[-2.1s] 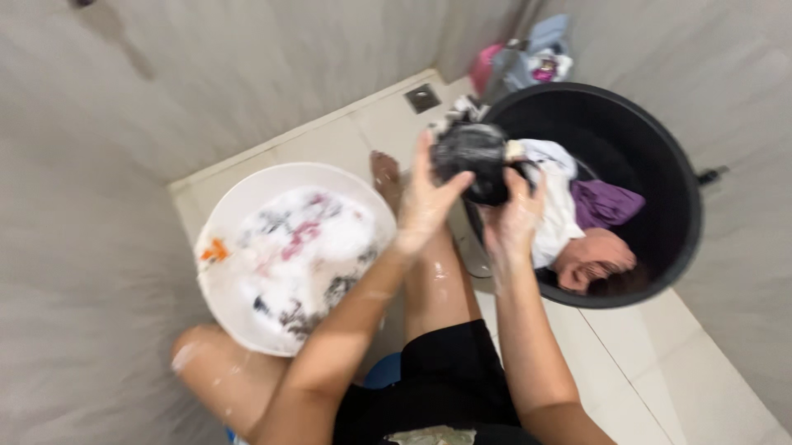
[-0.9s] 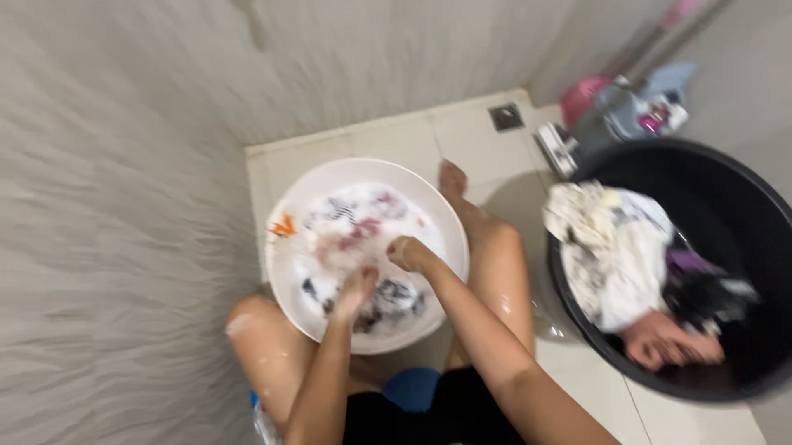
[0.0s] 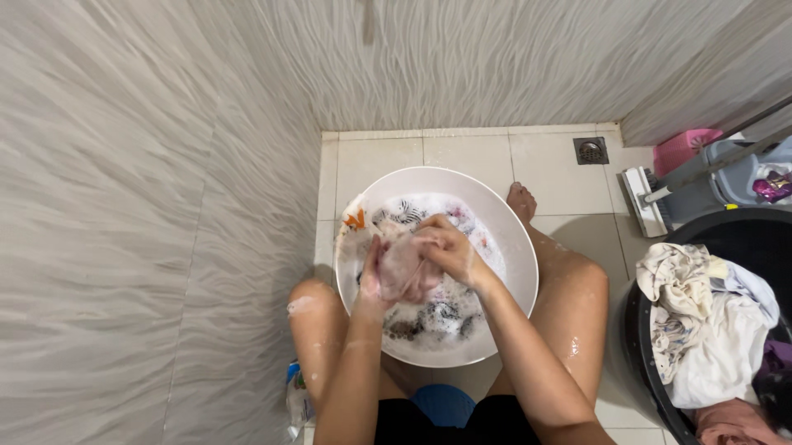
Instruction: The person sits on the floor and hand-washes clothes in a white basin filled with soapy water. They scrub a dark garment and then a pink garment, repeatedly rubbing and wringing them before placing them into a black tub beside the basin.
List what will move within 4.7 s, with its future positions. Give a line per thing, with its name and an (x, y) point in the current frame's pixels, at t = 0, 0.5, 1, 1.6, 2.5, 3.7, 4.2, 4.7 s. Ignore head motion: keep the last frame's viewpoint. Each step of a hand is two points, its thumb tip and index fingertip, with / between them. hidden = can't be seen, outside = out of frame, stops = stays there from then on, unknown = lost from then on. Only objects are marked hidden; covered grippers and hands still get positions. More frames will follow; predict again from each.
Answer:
two-tone pink garment: (408, 266) (415, 253) (418, 278) (423, 279) (432, 277) (414, 255) (427, 257) (436, 253)
left hand: (379, 243)/(407, 242) (423, 239)/(422, 230) (405, 292)/(388, 279) (413, 254)/(417, 256) (412, 274)/(408, 266) (408, 246)/(420, 246) (372, 266)/(376, 280) (417, 293)/(409, 301)
right hand: (415, 252)/(408, 243) (407, 234)/(410, 230) (471, 269)/(475, 265) (429, 280)/(419, 242) (465, 250)/(466, 229) (409, 249)/(400, 249) (480, 263)/(481, 255) (425, 305)/(411, 286)

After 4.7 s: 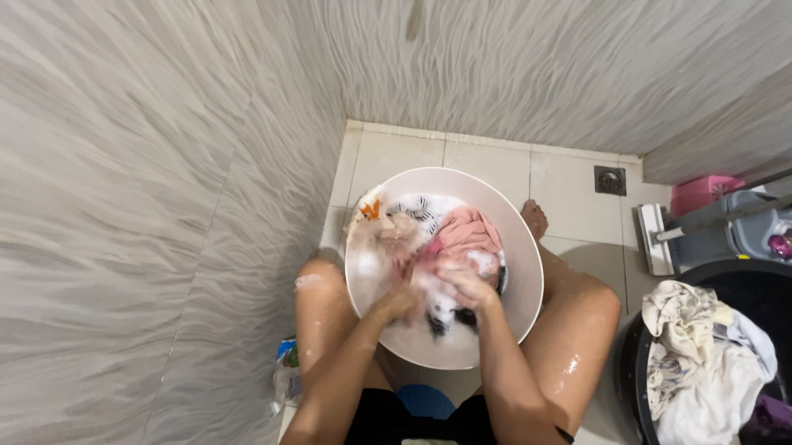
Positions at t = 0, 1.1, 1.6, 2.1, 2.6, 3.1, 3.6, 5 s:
two-tone pink garment: (453, 250) (440, 261) (444, 252) (445, 260) (430, 256) (445, 254) (422, 229) (423, 224)
left hand: (428, 285)/(418, 292) (440, 245)/(458, 250) (365, 242)/(375, 245) (448, 254)/(457, 246) (431, 226)/(438, 222) (426, 250)/(424, 239) (366, 200)/(388, 186) (369, 195)/(391, 183)
right hand: (434, 297)/(424, 276) (432, 246)/(431, 241) (542, 211)/(539, 223) (450, 283)/(447, 254) (405, 247)/(406, 238) (466, 231)/(479, 211) (478, 254)/(467, 238) (468, 241)/(453, 231)

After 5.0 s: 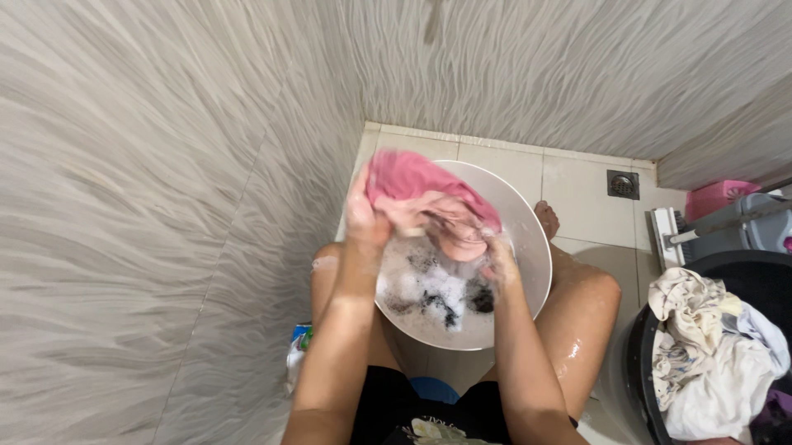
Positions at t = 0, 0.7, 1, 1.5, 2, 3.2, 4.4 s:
two-tone pink garment: (429, 204) (433, 232) (456, 236) (434, 255) (437, 253) (441, 252) (444, 224)
left hand: (383, 170)/(403, 161) (406, 226)/(405, 218) (465, 267)/(452, 238) (430, 256)/(419, 249) (476, 259)/(474, 258) (430, 249)/(420, 235) (435, 219)/(444, 220)
right hand: (470, 224)/(456, 217) (478, 195)/(475, 196) (452, 202)/(452, 199) (474, 233)/(471, 222) (463, 277)/(473, 235) (469, 239)/(477, 234) (418, 232)/(422, 211)

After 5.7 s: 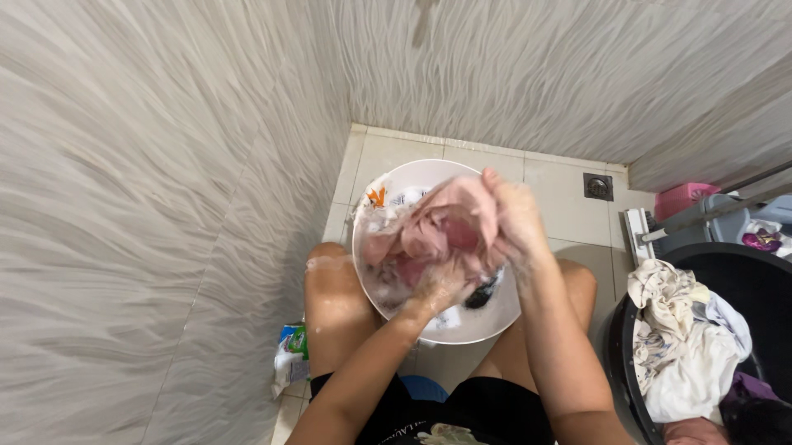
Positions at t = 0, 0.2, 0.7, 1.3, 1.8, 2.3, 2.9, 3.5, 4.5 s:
two-tone pink garment: (441, 232) (453, 225) (433, 196) (437, 231) (440, 217) (427, 231) (441, 259) (434, 243) (468, 241)
left hand: (475, 283)/(464, 255) (448, 297)/(441, 280) (451, 199)/(468, 209) (443, 221)/(444, 218) (404, 185)/(427, 172) (441, 210)/(451, 212) (454, 222)/(448, 219) (427, 207)/(434, 211) (417, 249)/(420, 244)
right hand: (492, 170)/(476, 189) (491, 163)/(473, 165) (453, 236)/(452, 217) (445, 204)/(447, 202) (461, 240)/(454, 227) (428, 209)/(433, 195) (453, 223)/(450, 197) (450, 206)/(450, 206) (534, 210)/(517, 198)

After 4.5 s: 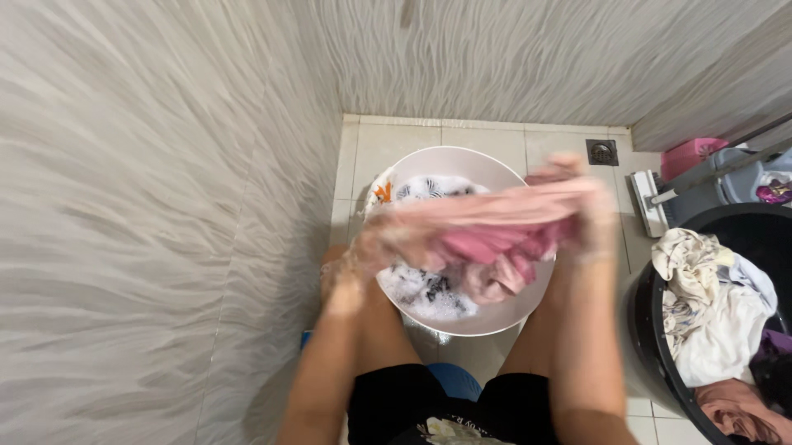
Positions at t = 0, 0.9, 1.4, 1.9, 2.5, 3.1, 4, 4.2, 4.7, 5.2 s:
two-tone pink garment: (485, 235) (465, 240) (446, 226) (452, 222) (444, 210) (443, 240) (492, 248) (450, 251) (478, 250) (441, 228)
left hand: (430, 247)/(431, 241) (486, 248)/(482, 250) (448, 206)/(459, 206) (445, 216)/(448, 218) (464, 181)/(466, 177) (472, 228)/(455, 210) (444, 229)/(457, 228) (464, 223)/(473, 220) (496, 219)/(489, 218) (433, 198)/(441, 187)
right hand: (556, 198)/(535, 186) (478, 232)/(466, 199) (429, 243)/(441, 204) (425, 250)/(447, 217) (474, 241)/(462, 216) (437, 212)/(440, 213) (549, 196)/(536, 188) (461, 223)/(462, 215) (487, 192)/(492, 180) (456, 237)/(450, 228)

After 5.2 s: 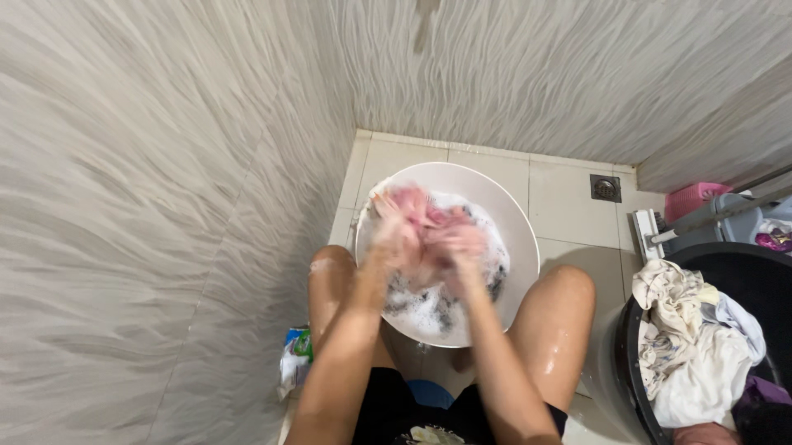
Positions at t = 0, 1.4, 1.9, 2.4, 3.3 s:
two-tone pink garment: (427, 232) (443, 250) (432, 249) (450, 282) (453, 270)
left hand: (419, 200)/(428, 192) (421, 202)/(441, 200) (452, 229)/(453, 227) (456, 245)/(452, 241) (458, 242)/(453, 241)
right hand: (443, 245)/(438, 237) (445, 238)/(455, 204) (425, 234)/(436, 213) (456, 262)/(448, 249) (443, 211)/(451, 192)

